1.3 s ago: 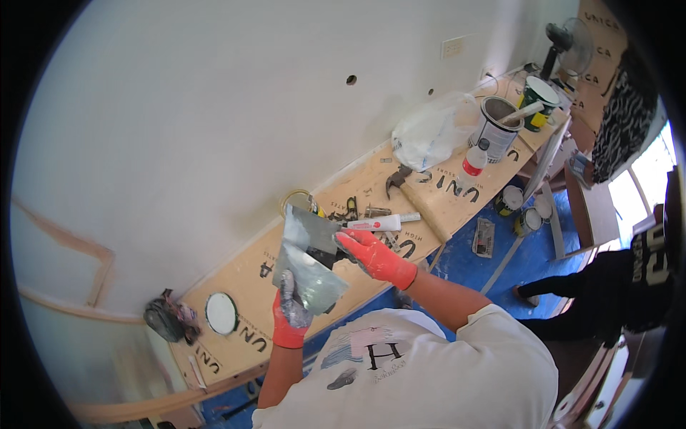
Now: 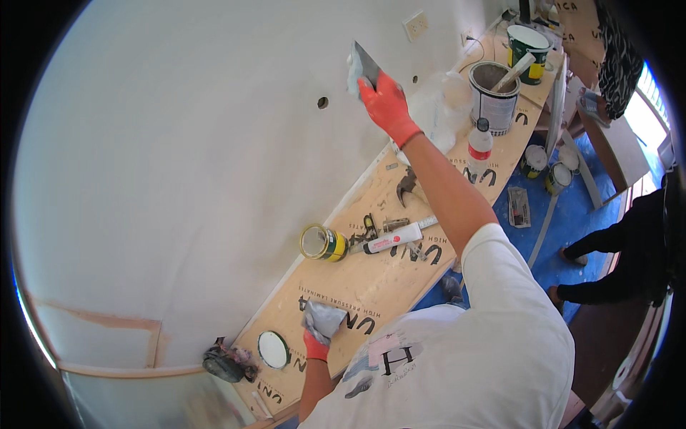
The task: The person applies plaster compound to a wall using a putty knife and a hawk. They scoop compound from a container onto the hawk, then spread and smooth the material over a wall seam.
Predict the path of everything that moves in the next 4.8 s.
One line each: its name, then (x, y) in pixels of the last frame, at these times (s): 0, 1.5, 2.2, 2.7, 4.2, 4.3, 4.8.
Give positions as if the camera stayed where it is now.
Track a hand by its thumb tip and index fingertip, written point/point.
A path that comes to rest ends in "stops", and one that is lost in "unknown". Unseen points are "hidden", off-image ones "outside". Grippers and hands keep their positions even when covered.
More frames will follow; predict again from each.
metal putty scraper blade: (361, 69) (359, 56) (275, 159) (315, 220) (309, 108) (309, 97) (315, 87)
plaster-smeared metal hawk plate: (324, 320) (327, 325) (320, 316) (259, 314) (314, 324) (322, 331) (324, 329)
left hand: (308, 315)/(315, 305) (311, 319)/(321, 314) (305, 311)/(314, 304) (249, 317)/(255, 300) (306, 331)/(304, 323) (308, 334)/(312, 328) (310, 333)/(318, 331)
right hand: (363, 83)/(368, 73) (356, 66)/(364, 64) (277, 172)/(268, 161) (332, 216)/(314, 211) (310, 124)/(313, 115) (305, 114)/(311, 101) (308, 106)/(317, 105)

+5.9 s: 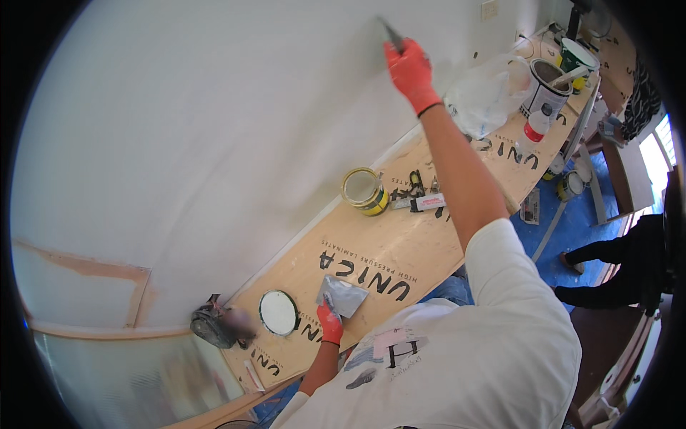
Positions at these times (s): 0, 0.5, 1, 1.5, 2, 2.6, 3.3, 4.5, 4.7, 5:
metal putty scraper blade: (391, 34) (270, 199) (378, 91) (278, 102) (314, 242) (350, 246) (430, 43) (322, 23) (349, 22) outside
plaster-smeared metal hawk plate: (342, 296) (321, 284) (249, 299) (269, 321) (266, 269) (261, 270) (351, 281) (352, 293) stops
left hand: (328, 295)/(333, 292) (306, 285)/(314, 272) (233, 303)/(237, 277) (256, 326)/(242, 308) (240, 286)/(236, 269) (281, 283)/(239, 289) (337, 280)/(342, 272) (346, 295)/(338, 287) (345, 298)/(336, 289) (333, 293)/(338, 285)
right hand: (384, 46)/(389, 45) (287, 224)/(269, 210) (397, 109)/(387, 90) (300, 113)/(299, 99) (338, 257)/(317, 235) (353, 249)/(346, 241) (436, 49)/(429, 38) (333, 41)/(334, 31) (357, 30)/(361, 22) outside

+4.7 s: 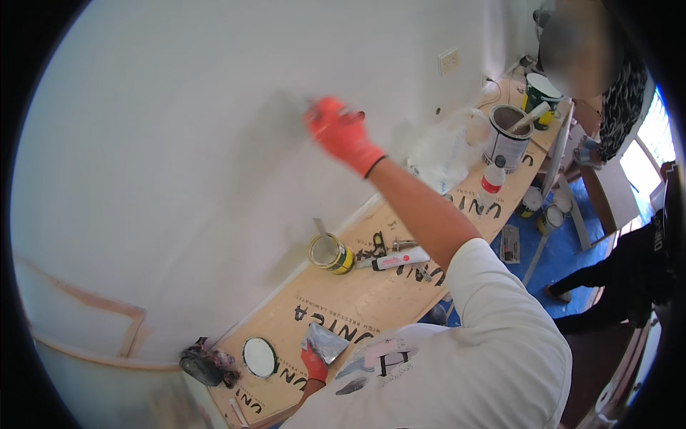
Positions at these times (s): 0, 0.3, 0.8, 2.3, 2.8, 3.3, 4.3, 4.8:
metal putty scraper blade: (309, 105) (338, 55) (226, 152) (323, 219) (287, 83) (274, 316) (412, 1) (420, 6)
plaster-smeared metal hawk plate: (325, 342) (328, 342) (332, 340) (239, 342) (244, 367) (228, 331) (342, 329) (342, 328)
left hand: (321, 346)/(313, 338) (310, 341)/(315, 334) (320, 340)/(320, 334) (224, 339)/(229, 322) (239, 371)/(228, 357) (240, 350)/(219, 334) (324, 323)/(336, 316) (326, 324)/(337, 317)
right hand: (315, 113)/(320, 103) (337, 66)/(343, 64) (235, 166)/(239, 155) (335, 220)/(332, 215) (307, 99)/(305, 91) (278, 296)/(266, 299) (410, 13)/(414, 10) (418, 15)/(418, 14)

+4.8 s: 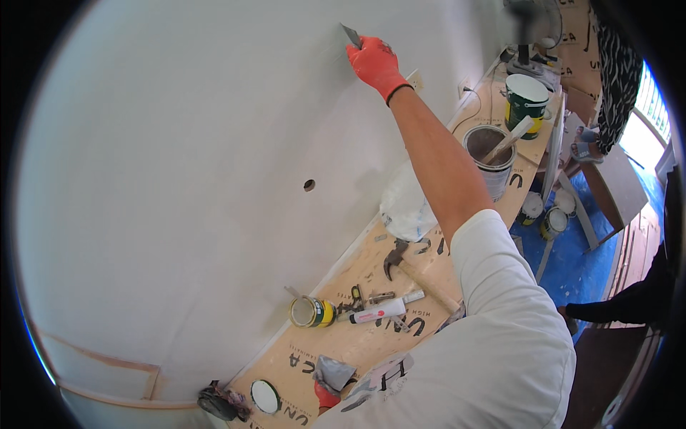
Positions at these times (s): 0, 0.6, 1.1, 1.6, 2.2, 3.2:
metal putty scraper blade: (352, 36) (246, 141) (300, 76) (282, 350) (417, 377) (561, 226)
plaster-smeared metal hawk plate: (333, 373) (333, 374) (338, 371) (311, 353) (379, 359) (487, 238)
left hand: (317, 371)/(328, 362) (317, 372)/(326, 364) (321, 370)/(331, 362) (295, 356)/(301, 343) (373, 366)/(354, 355) (499, 245)/(457, 234)
right hand: (349, 50)/(353, 45) (274, 142)/(281, 136) (303, 86)/(313, 82) (310, 352)/(282, 355) (427, 390)/(416, 368) (565, 214)/(559, 201)

